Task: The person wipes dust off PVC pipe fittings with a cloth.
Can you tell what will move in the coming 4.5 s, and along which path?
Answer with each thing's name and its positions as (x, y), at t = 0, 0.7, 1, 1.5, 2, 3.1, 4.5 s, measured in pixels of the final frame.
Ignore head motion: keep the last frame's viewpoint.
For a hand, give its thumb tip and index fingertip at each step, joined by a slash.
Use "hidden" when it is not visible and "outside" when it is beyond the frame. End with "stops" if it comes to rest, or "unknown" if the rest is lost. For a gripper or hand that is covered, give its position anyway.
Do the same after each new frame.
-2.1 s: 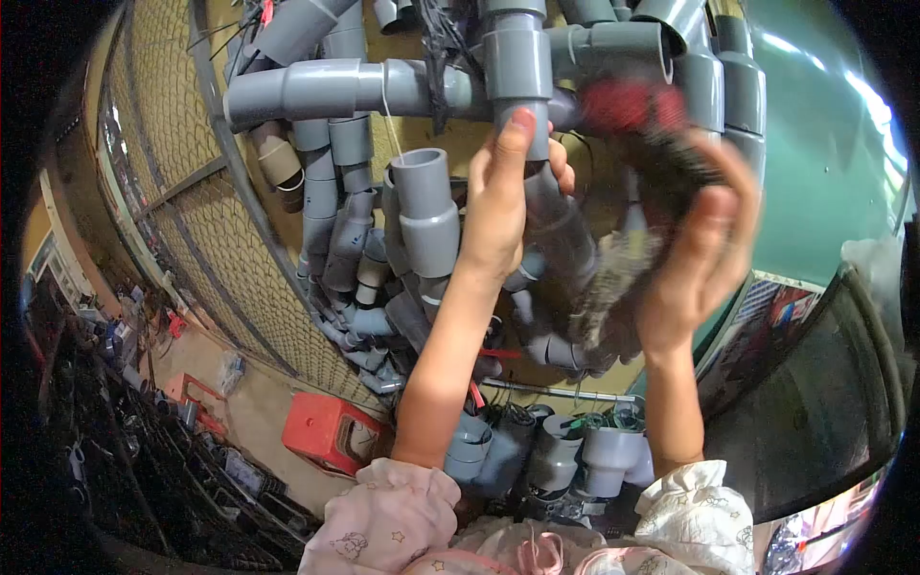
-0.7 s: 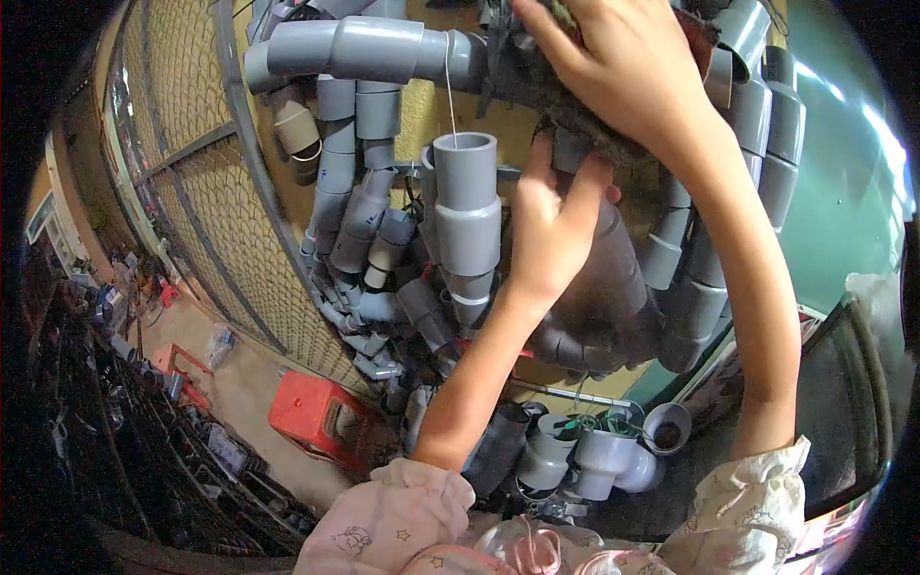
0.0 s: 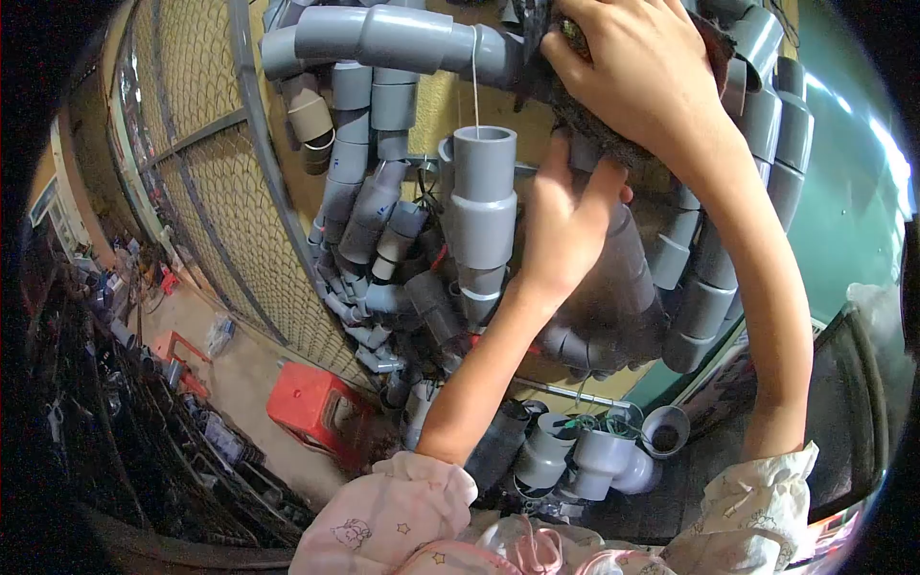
red and olive-grey cleaning cloth: (597, 118) (573, 125) (597, 138) (640, 163) (722, 158) (693, 251) (807, 300)
string of grey PVC pipe fittings: (586, 149) (590, 177) (586, 171) (590, 113) (636, 129) (629, 130) (579, 151)
left hand: (617, 157)/(608, 150) (613, 161)/(601, 135) (611, 166)/(595, 143) (604, 153)/(609, 142) (652, 174)/(687, 204) (638, 275)/(622, 234) (576, 221)/(638, 234)
right hand: (560, 28)/(582, 3) (556, 83)/(576, 51) (598, 117)/(589, 57) (675, 98)/(642, 88) (730, 52)/(585, 28) (670, 151)/(645, 122) (776, 243)/(807, 212)

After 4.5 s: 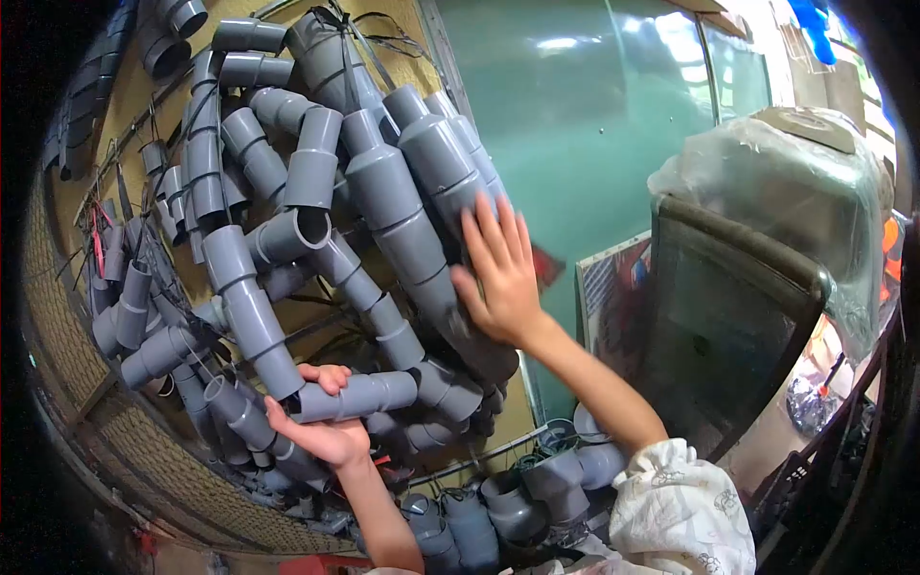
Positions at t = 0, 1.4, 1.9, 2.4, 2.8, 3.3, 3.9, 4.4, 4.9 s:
red and olive-grey cleaning cloth: (529, 280) (533, 495) (532, 497) (532, 487) (526, 497) (536, 488) (478, 548) (320, 568) (208, 440)
string of grey PVC pipe fittings: (262, 338) (315, 392) (352, 374) (352, 374) (352, 374) hidden hidden hidden hidden
left hand: (260, 399)/(308, 375) (260, 404)/(287, 374) (286, 432)/(314, 393) (443, 550)/(427, 535) (440, 545)/(432, 538) (451, 567)/(438, 560) outside (301, 570)/(307, 564) (214, 460)/(206, 443)
right hand: (455, 268)/(466, 215) (539, 492)/(533, 473) (537, 501)/(533, 481) (538, 499)/(538, 476) (530, 492)/(533, 471) (544, 463)/(553, 449) (481, 534)/(480, 538) (331, 557)/(340, 566) (351, 545)/(355, 545)

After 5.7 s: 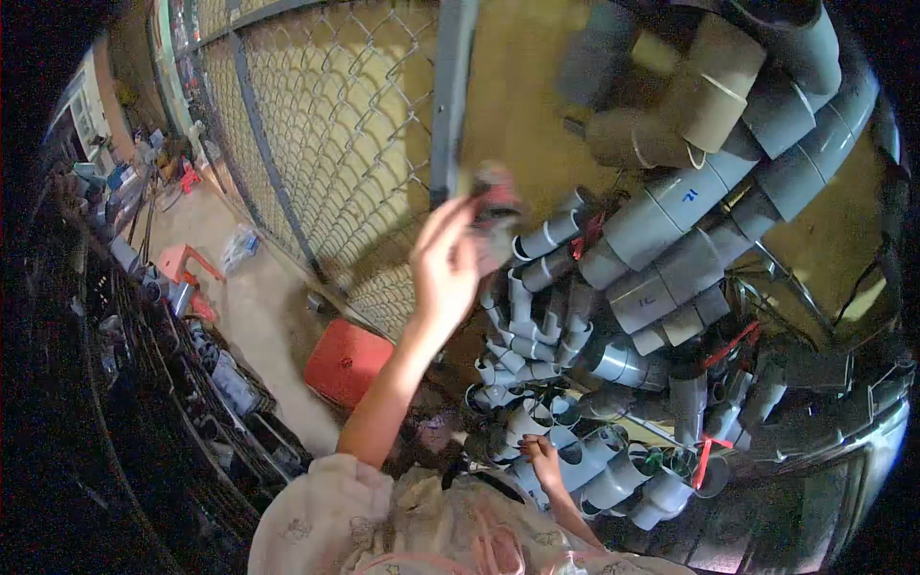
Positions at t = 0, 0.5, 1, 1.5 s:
red and olive-grey cleaning cloth: (493, 213) (501, 378) (567, 349) (562, 245)
left hand: (464, 244)/(475, 216) (485, 376)/(497, 364) (543, 366)/(550, 359) (523, 281)/(538, 270)

